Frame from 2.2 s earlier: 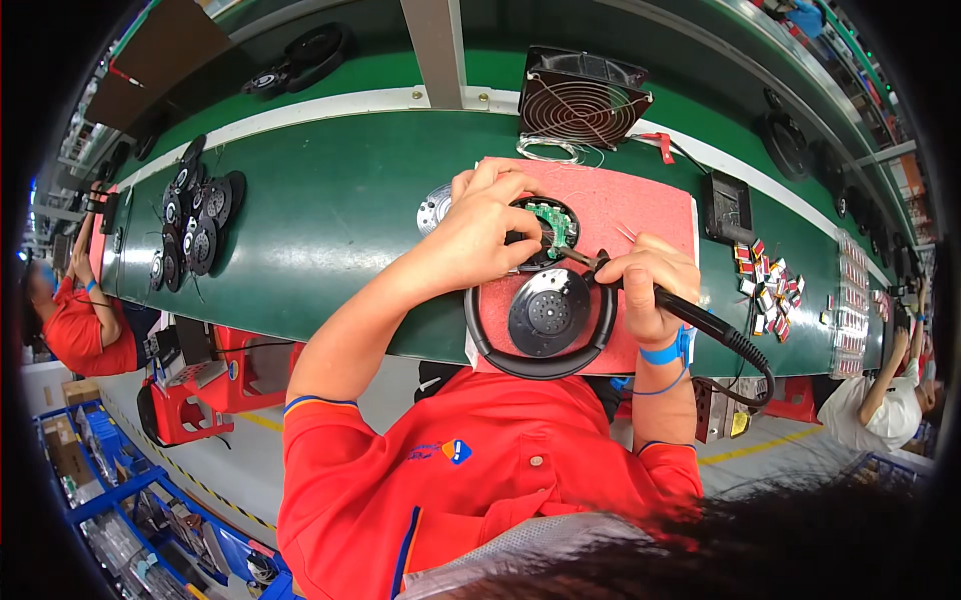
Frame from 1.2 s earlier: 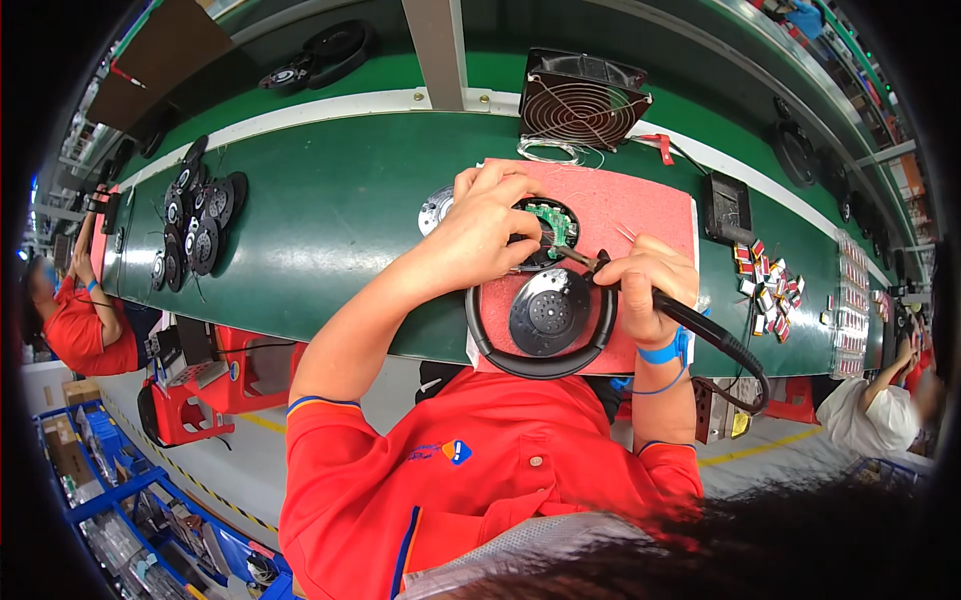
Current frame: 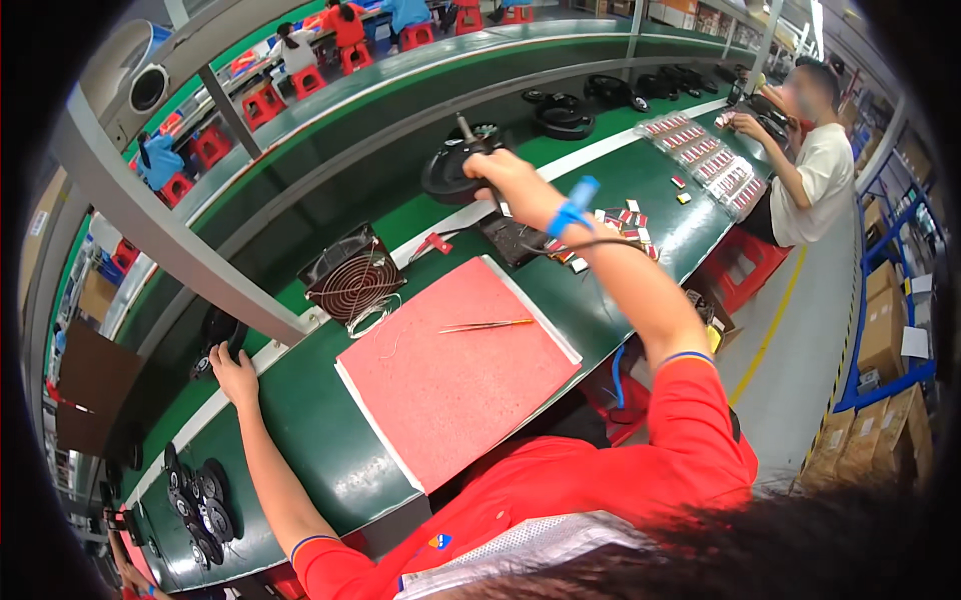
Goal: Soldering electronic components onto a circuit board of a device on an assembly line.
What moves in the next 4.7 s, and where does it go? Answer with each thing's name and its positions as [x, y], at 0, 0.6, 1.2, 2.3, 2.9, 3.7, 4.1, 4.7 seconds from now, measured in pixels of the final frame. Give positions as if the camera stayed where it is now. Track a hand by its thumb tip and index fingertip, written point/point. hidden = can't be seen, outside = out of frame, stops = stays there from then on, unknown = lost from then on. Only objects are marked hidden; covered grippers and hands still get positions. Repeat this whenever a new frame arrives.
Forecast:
soldering iron: [485, 165] [666, 197] [673, 197] [415, 328] [422, 332] [396, 337] [401, 337] [423, 316]
black headphones: [219, 339] [221, 354] [308, 390] [440, 403] stops
small pouch battery: [683, 198] [678, 180] hidden [361, 417] [363, 416] [335, 412] [342, 407] hidden
left hand: [238, 352]/[225, 346] [238, 344]/[226, 344] [319, 455]/[311, 445] [390, 387]/[397, 381] [398, 378]/[400, 373] [368, 370]/[376, 370] [374, 369]/[374, 369] [392, 386]/[391, 386]
right hand: [482, 193]/[471, 176] [664, 200]/[658, 185] [675, 195]/[672, 186] [416, 384]/[397, 335] [406, 363]/[398, 346] [383, 365]/[372, 349] [390, 369]/[378, 353] [417, 343]/[403, 332]

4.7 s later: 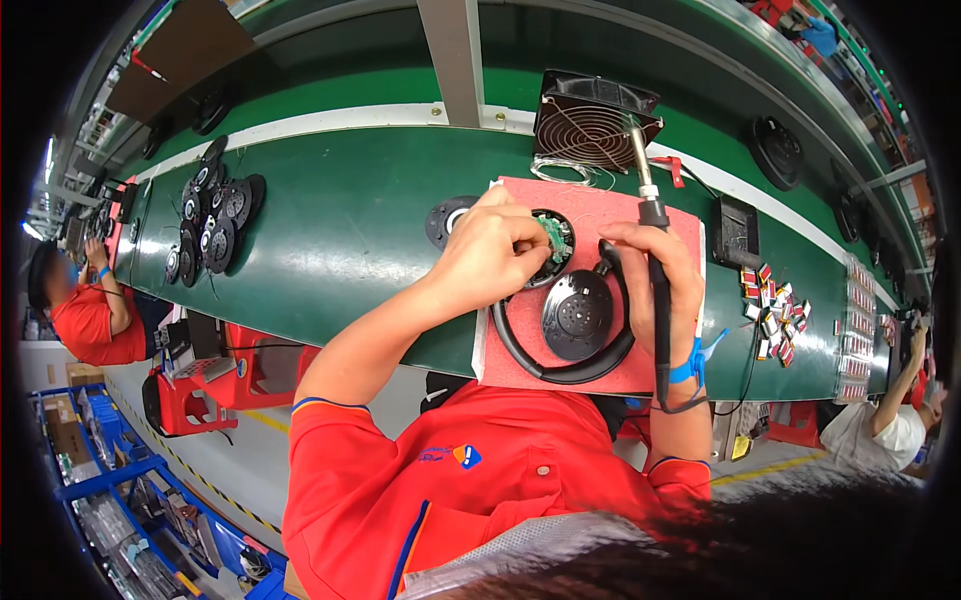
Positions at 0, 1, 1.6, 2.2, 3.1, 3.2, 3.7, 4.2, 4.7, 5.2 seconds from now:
soldering iron: [655, 240] [637, 317] [631, 313] [633, 313] [641, 290] [654, 296] [650, 339] [801, 226] [766, 178] [828, 347]
black headphones: [562, 304] [558, 307] [558, 306] [560, 305] [559, 299] [559, 300] [564, 324] [749, 154] [764, 137] [764, 137]
left hand: [536, 254]/[534, 253] [537, 256]/[532, 255] [539, 254]/[534, 253] [539, 253]/[532, 254] [536, 248]/[527, 247] [536, 249]/[529, 247] [557, 248]/[555, 243] outside [596, 567]/[638, 527] [648, 390]/[660, 393]
right hand: [619, 252]/[625, 234] [610, 289]/[605, 296] [598, 287]/[601, 295] [606, 286]/[602, 293] [624, 291]/[621, 263] [633, 337]/[624, 289] [610, 381]/[627, 380] [757, 229]/[782, 222] [745, 170]/[761, 151] [821, 331]/[837, 332]

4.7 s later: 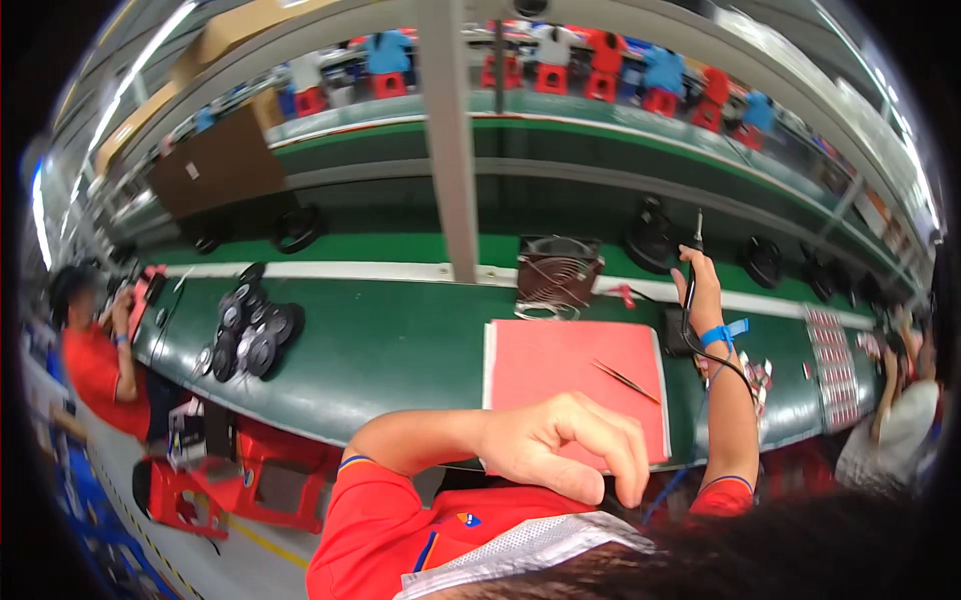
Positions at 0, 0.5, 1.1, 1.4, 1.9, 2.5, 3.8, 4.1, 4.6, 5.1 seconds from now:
soldering iron: [694, 270] [799, 382] [794, 365] [737, 371] [643, 374] [640, 369] [602, 393] [574, 396] [565, 388] [538, 325]
black headphones: [297, 228] [297, 228] [297, 228] [297, 228] [310, 233] [345, 232] [526, 388] stops
round black speaker plate: hidden hidden hidden hidden hidden hidden [548, 390] [539, 395] [526, 398] [470, 308]
small pouch battery: hidden hidden hidden hidden hidden hidden [529, 409] [471, 392] [468, 391] [465, 384]
left hand: [589, 510]/[622, 504] [614, 436]/[624, 436] [471, 336]/[470, 342] [378, 280]/[375, 283] [331, 254]/[320, 241] [340, 261]/[335, 253] [538, 417]/[545, 411] [486, 394]/[490, 395] [484, 391]/[489, 394] [481, 382]/[485, 383]
right hand: [677, 271]/[684, 250] [788, 373]/[803, 365] [791, 372]/[791, 363] [724, 370]/[724, 361] [628, 382]/[626, 378] [635, 393]/[627, 364] [572, 423]/[580, 403] [560, 434]/[561, 403] [556, 427]/[556, 400] [526, 354]/[521, 332]

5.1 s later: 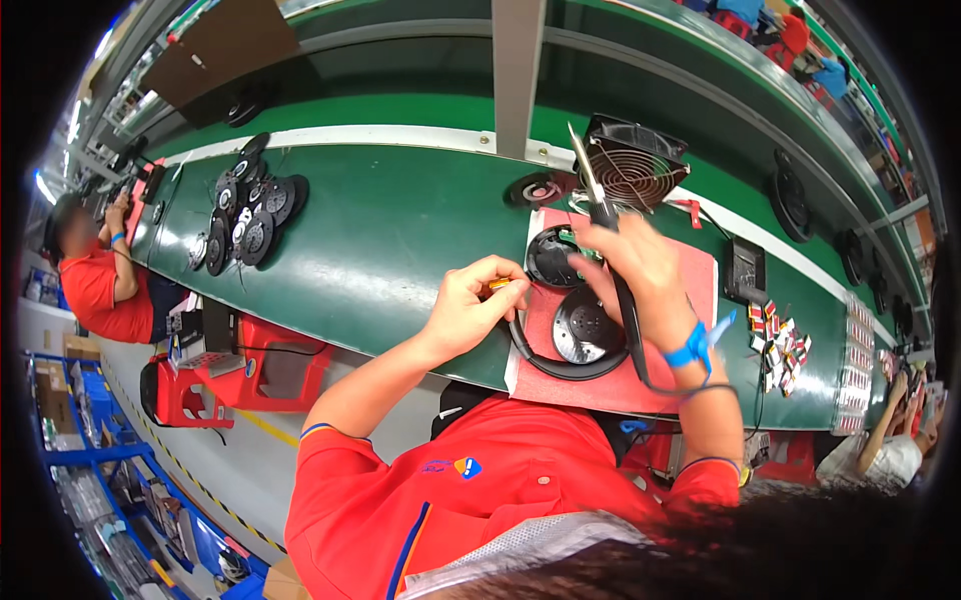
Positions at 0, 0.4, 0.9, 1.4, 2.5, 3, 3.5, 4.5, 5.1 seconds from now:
soldering iron: [608, 232] [626, 273] [680, 260] [661, 320] [650, 315] [655, 314] [654, 312] [669, 295] [644, 385]
black headphones: [571, 306] [571, 306] [572, 309] [572, 310] hidden [572, 309] [572, 308] [571, 304] [613, 353]
small pouch battery: [500, 283] [545, 277] [542, 254] [540, 257] hidden [544, 257] [541, 258] hidden [573, 298]
left hand: [521, 284]/[524, 285] [571, 281]/[572, 283] [562, 261]/[560, 261] [559, 264]/[555, 261] unknown
right hand: [584, 263]/[587, 237] [585, 293]/[599, 271] [649, 279]/[657, 256] [637, 297]/[628, 301] [626, 291]/[621, 296] [633, 289]/[627, 295] [628, 284]/[623, 293] [658, 307]/[648, 275] [621, 420]/[623, 410]

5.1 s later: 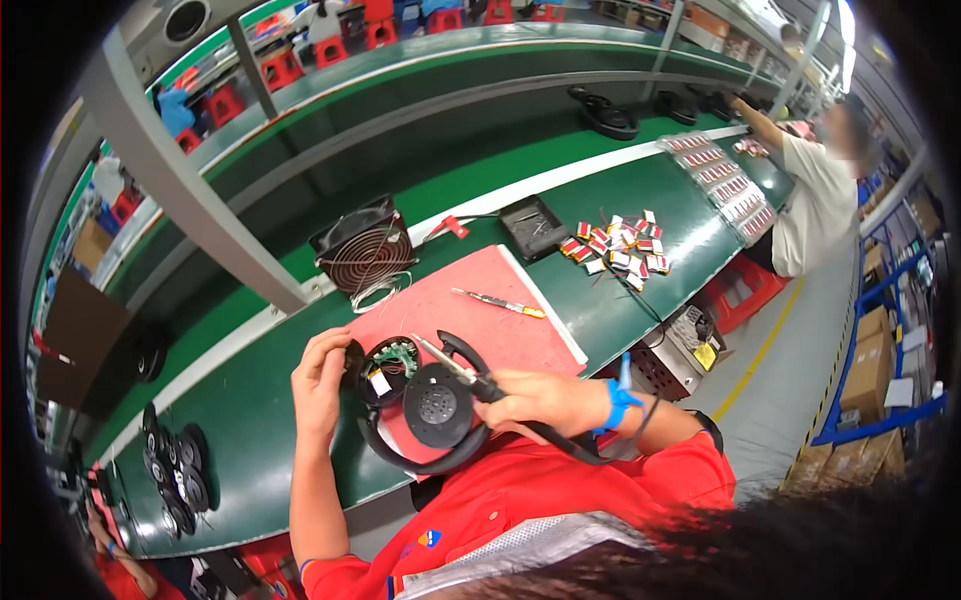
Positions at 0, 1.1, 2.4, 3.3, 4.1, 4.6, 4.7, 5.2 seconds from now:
soldering iron: [493, 394] [502, 206] [551, 225] [568, 211] [587, 265] [508, 273] [510, 271] [570, 236]
black headphones: [416, 405] [484, 125] stops
left hand: [337, 349]/[350, 343] [373, 373]/[369, 360] [396, 379]/[396, 368] stops
right hand: [503, 432]/[489, 427] [489, 223]/[488, 205] [531, 222]/[527, 209] [596, 184]/[558, 195] [559, 252]/[553, 238] [496, 300]/[492, 278] [497, 298]/[493, 277] [557, 242]/[549, 232]

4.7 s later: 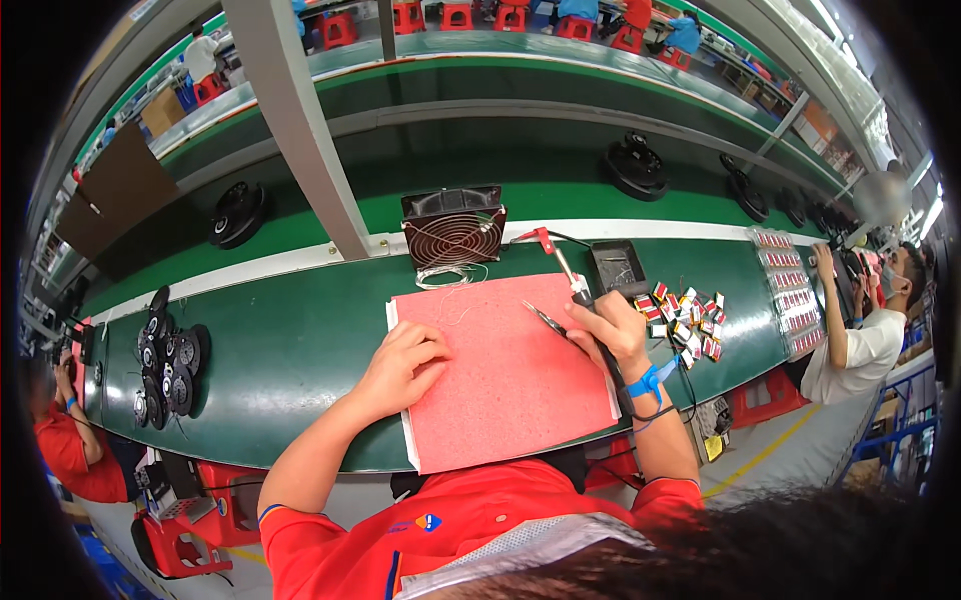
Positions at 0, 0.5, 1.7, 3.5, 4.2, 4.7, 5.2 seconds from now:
soldering iron: [589, 309] [654, 298] [721, 474] [736, 342] [717, 289] [726, 300] [591, 294]
left hand: [440, 369]/[445, 358] [440, 369]/[446, 358] [418, 360]/[425, 352] [434, 371]/[440, 357] [424, 371]/[429, 360] [432, 374]/[439, 361] [438, 363]/[441, 355]
right hand: [566, 329]/[571, 308] [639, 297]/[637, 286] [715, 465]/[715, 462] [724, 324]/[736, 316] [717, 285]/[718, 274] [728, 300]/[731, 286] [574, 313]/[577, 302]

